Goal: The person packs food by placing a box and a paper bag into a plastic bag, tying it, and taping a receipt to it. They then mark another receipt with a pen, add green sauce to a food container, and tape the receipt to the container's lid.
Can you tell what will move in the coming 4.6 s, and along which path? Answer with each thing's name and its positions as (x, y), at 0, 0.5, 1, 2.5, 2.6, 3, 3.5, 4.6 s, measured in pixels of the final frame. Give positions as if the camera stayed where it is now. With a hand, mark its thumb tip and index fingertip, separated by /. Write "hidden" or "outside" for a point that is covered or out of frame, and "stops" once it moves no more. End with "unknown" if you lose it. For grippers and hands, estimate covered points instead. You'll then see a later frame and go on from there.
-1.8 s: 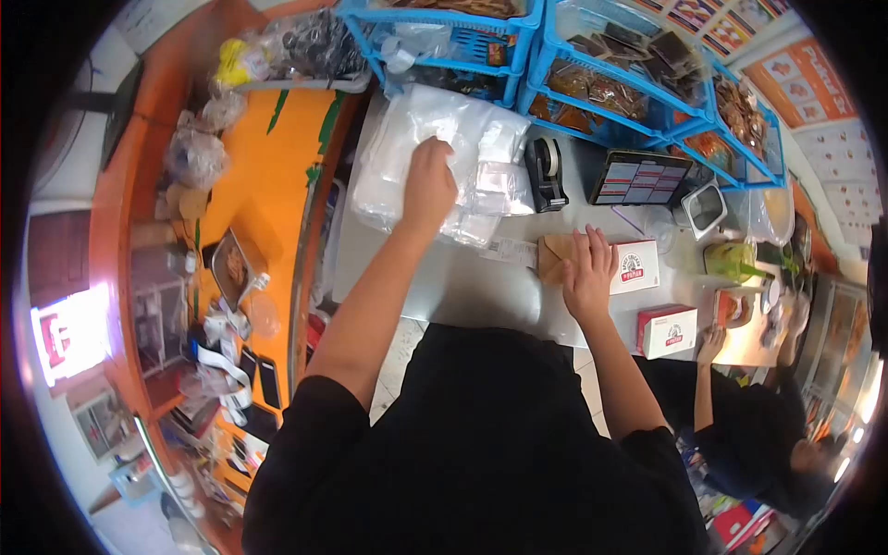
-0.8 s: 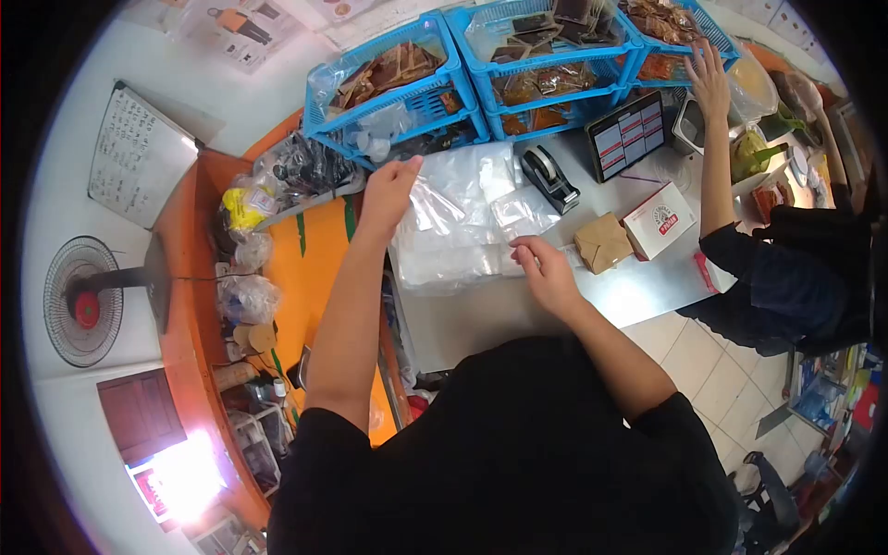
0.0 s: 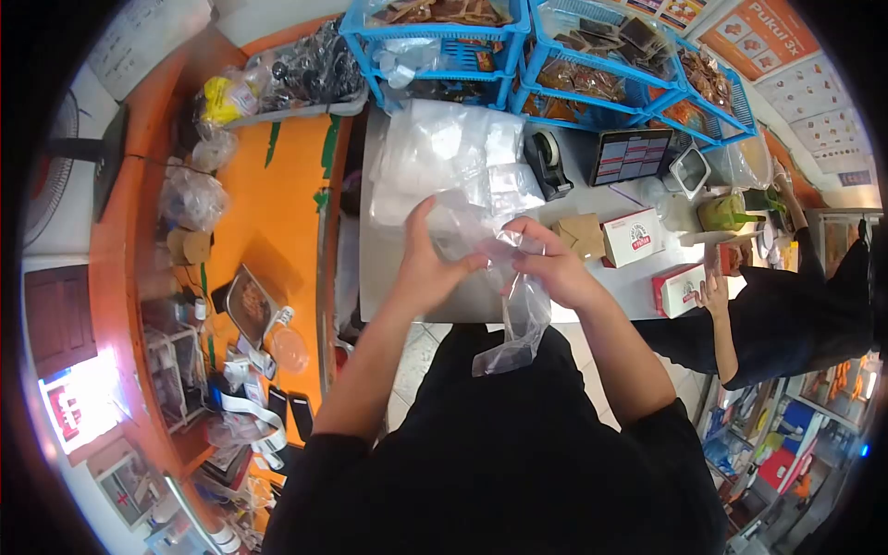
clear plastic carrier bag: (502, 277) (586, 292) (585, 356) (413, 306) (311, 235) (451, 297) (469, 272) (399, 276)
red and white food box: (680, 290) (680, 290) (680, 290) (680, 290) (680, 290) (681, 290) (682, 284) (424, 268)
left hand: (468, 243)/(439, 200) (543, 280)/(545, 278) (550, 390)/(539, 389) (326, 288)/(340, 274) (291, 305)/(273, 313) (409, 287)/(405, 297) (415, 257)/(416, 275) (355, 245)/(360, 263)
right hand: (517, 261)/(503, 229) (641, 252)/(656, 235) (626, 322)/(627, 325) (460, 330)/(466, 315) (427, 375)/(430, 366) (678, 325)/(688, 276) (690, 311)/(701, 259) (423, 291)/(423, 237)

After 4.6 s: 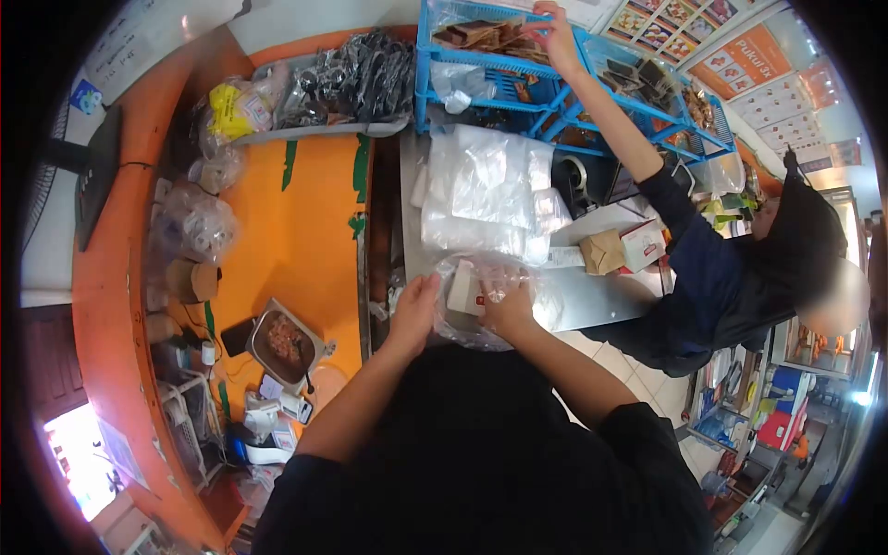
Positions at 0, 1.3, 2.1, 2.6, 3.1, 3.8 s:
clear plastic carrier bag: (481, 298) (493, 275) (510, 291) (509, 292) (484, 288) (512, 295)
red and white food box: (475, 290) (494, 283) (504, 288) (504, 288) (504, 288) hidden
red and white food box: (642, 246) (642, 246) (642, 246) (632, 274) (519, 287) (511, 293)
left hand: (432, 270)/(435, 289) (478, 275)/(479, 283) (482, 274)/(468, 273) (467, 282)/(454, 290) (468, 258)/(468, 268) (466, 272)/(457, 273)
right hand: (481, 312)/(481, 260) (534, 98)/(538, 98) (669, 276)/(669, 247) (649, 282)/(637, 247) (513, 324)/(548, 251) (591, 248)/(622, 214)

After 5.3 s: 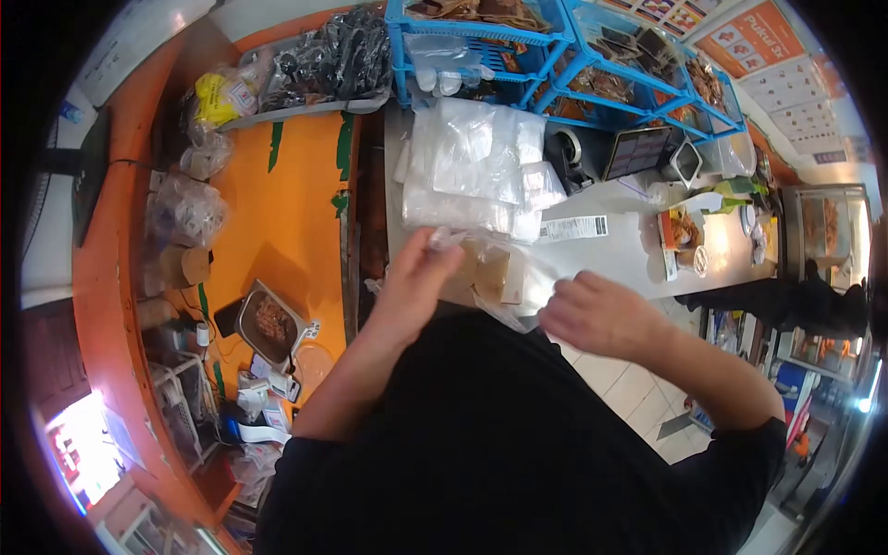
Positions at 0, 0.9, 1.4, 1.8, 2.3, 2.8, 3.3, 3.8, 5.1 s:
clear plastic carrier bag: (494, 275) (511, 272) (501, 284) (473, 284) (419, 359) (455, 553) (338, 446) (391, 231) (484, 308)
red and white food box: (516, 277) (519, 275) (498, 286) (473, 300) (421, 327) (399, 354) (369, 389) (382, 216) hidden
brown paper bag: (486, 273) (481, 279) hidden hidden hidden hidden (302, 462) (476, 29) hidden
left hand: (464, 255)/(458, 249) (470, 267)/(471, 250) (502, 274)/(492, 286) (527, 519)/(487, 501) (473, 497)/(467, 503) outside (318, 489)/(100, 434) (334, 196)/(318, 94) (468, 295)/(479, 274)
right hand: (566, 320)/(556, 315) (569, 310)/(568, 266) (511, 269)/(513, 250) (476, 422)/(423, 358) (411, 487)/(370, 462) (389, 499)/(338, 478) (380, 323)/(347, 260) unknown

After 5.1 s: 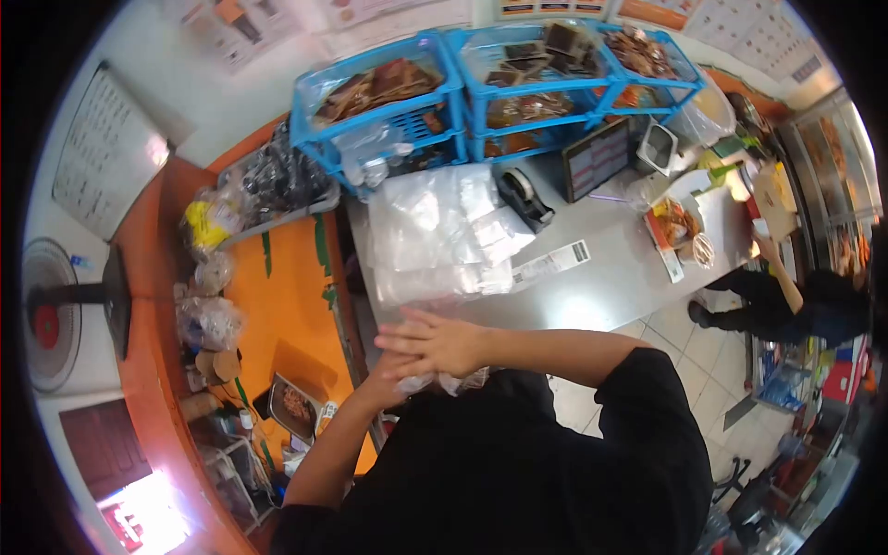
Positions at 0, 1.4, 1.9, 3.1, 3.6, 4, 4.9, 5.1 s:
clear plastic carrier bag: (447, 377) (469, 348) (472, 345) (471, 351) (466, 348) (459, 347) (470, 350) (465, 353)
left hand: (430, 368)/(437, 347) (458, 356)/(454, 357) (459, 362)/(454, 363) (460, 367)/(458, 358) (457, 374)/(457, 364) (468, 373)/(458, 367) (448, 352)/(447, 335) (449, 349)/(447, 331)
right hand: (428, 367)/(383, 365) (648, 166)/(649, 166) (667, 149)/(672, 152) (474, 362)/(474, 355) (460, 386)/(463, 384) (475, 362)/(472, 357) (465, 351)/(469, 345) (461, 351)/(464, 342)

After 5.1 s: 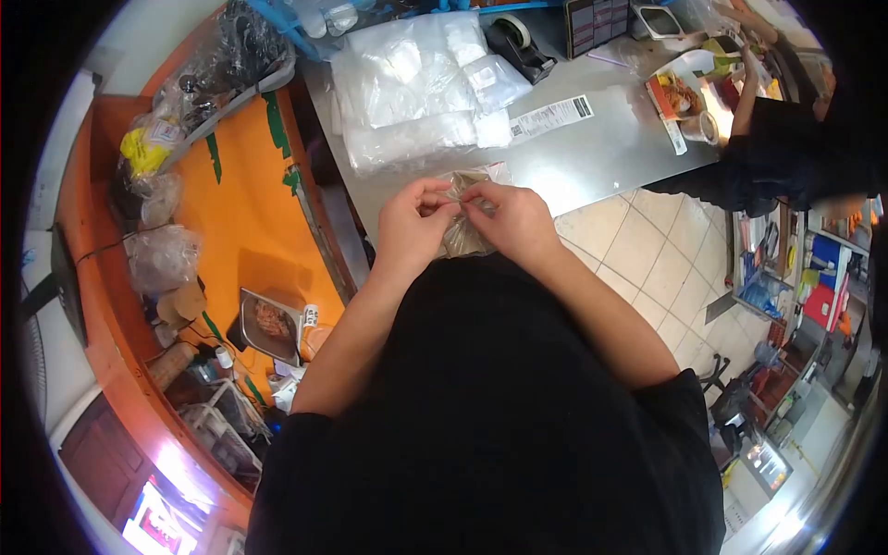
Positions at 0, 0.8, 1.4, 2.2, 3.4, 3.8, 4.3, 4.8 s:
printed paper receipt: (551, 117) (551, 117) (551, 117) (551, 117) (578, 229) (522, 214) (492, 196) (483, 206)
left hand: (454, 205)/(448, 183) (445, 207)/(449, 190) (446, 183)/(449, 162) (452, 188)/(451, 166) (585, 244)/(570, 220) (542, 242)/(529, 231) (511, 228)/(506, 194) (508, 220)/(490, 188)
right hand: (470, 205)/(472, 194) (474, 207)/(471, 200) (494, 197)/(500, 161) (509, 185)/(499, 152) (640, 228)/(610, 212) (557, 210)/(534, 215) (516, 203)/(516, 193) (531, 56)/(536, 52)

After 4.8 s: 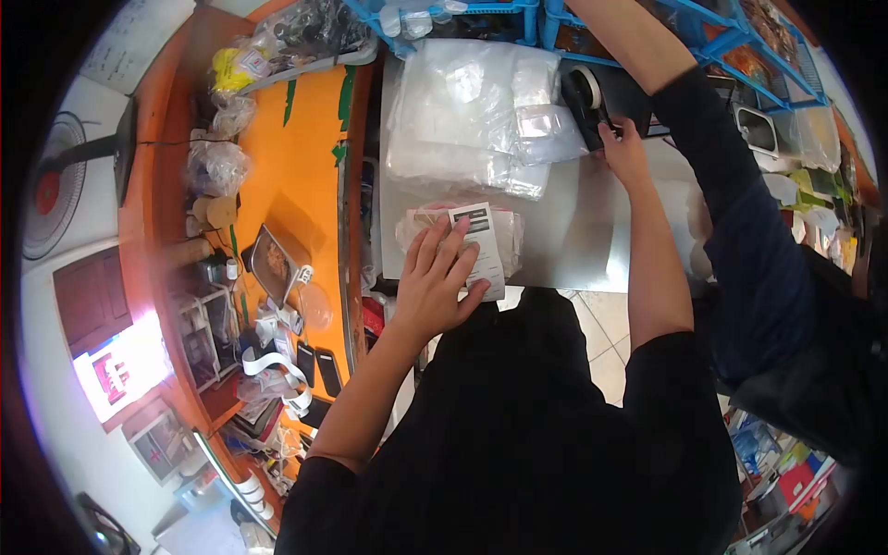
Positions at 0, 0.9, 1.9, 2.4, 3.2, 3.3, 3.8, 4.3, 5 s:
strip of clear tape: hidden (610, 141) (476, 210) (487, 187) (477, 202) (479, 201) hidden hidden hidden
left hand: (482, 276)/(475, 241) (478, 279)/(475, 237) (475, 285)/(463, 245) (477, 284)/(464, 247) (477, 284)/(464, 244) (476, 285)/(462, 244) (476, 290)/(466, 245) (478, 295)/(466, 247) (481, 288)/(461, 254)
right hand: (599, 120)/(609, 117) (607, 143)/(605, 149) (484, 213)/(480, 208) (491, 190)/(486, 179) (484, 214)/(482, 196) (487, 214)/(484, 195) (500, 181)/(494, 172) (526, 179)/(532, 155) (626, 168)/(641, 160)

